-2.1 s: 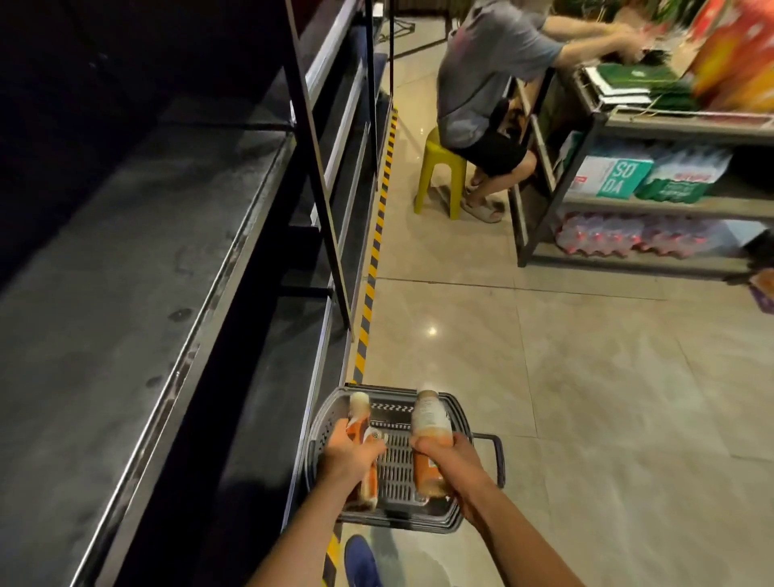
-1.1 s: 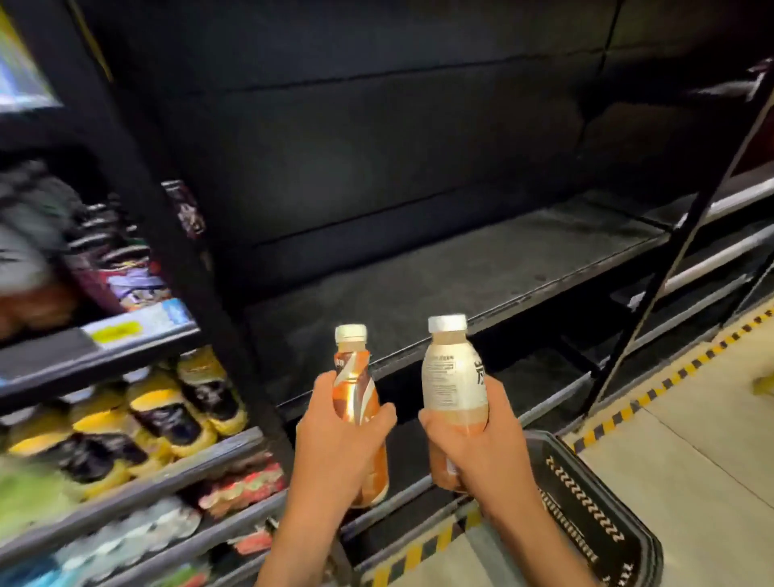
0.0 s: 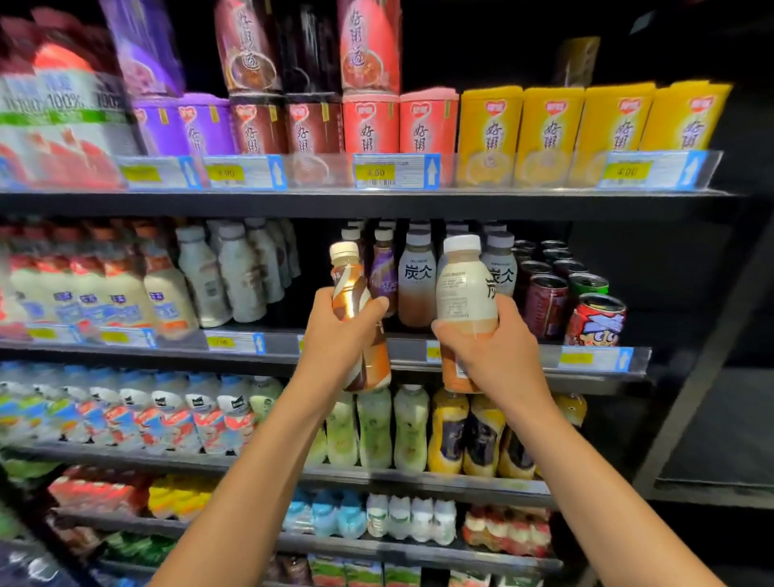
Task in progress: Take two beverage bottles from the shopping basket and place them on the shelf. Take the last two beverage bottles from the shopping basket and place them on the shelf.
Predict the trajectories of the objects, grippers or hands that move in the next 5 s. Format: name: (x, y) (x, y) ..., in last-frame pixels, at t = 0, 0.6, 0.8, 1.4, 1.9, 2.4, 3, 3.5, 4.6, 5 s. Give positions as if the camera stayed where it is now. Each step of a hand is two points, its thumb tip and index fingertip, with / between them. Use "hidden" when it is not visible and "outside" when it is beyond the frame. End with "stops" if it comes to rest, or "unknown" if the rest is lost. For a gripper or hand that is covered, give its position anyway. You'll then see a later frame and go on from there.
brown Nescafe coffee bottle: (358, 317) (341, 275) (347, 287) stops
white and tan latte bottle: (467, 315) (465, 278) (457, 287) (459, 293) stops
left hand: (385, 297)/(363, 294) (348, 269)/(345, 276) (358, 293)/(350, 295) (365, 287)/(345, 276) (371, 275)/(345, 271) (545, 339)/(538, 335) outside outside outside outside
right hand: (436, 320)/(467, 297) (439, 277)/(475, 274) (433, 298)/(468, 291) (429, 304)/(473, 299) (429, 299)/(475, 294) (601, 388)/(616, 404) outside outside outside outside

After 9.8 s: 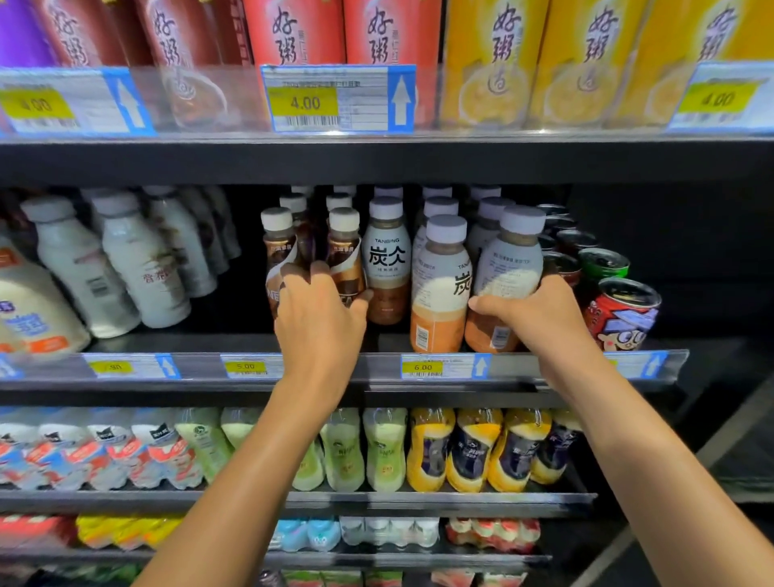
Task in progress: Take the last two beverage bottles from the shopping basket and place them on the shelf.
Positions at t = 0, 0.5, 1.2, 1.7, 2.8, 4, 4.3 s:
left hand: (366, 290)/(323, 283) (357, 289)/(322, 300) (423, 281)/(387, 263) (474, 309)/(409, 281) (467, 315)/(411, 300) (458, 304)/(417, 295) (299, 256)/(281, 257)
right hand: (469, 302)/(487, 290) (464, 312)/(481, 294) (513, 281)/(551, 239) (500, 326)/(522, 266) (494, 328)/(527, 293) (492, 306)/(545, 264) (372, 276)/(392, 246)

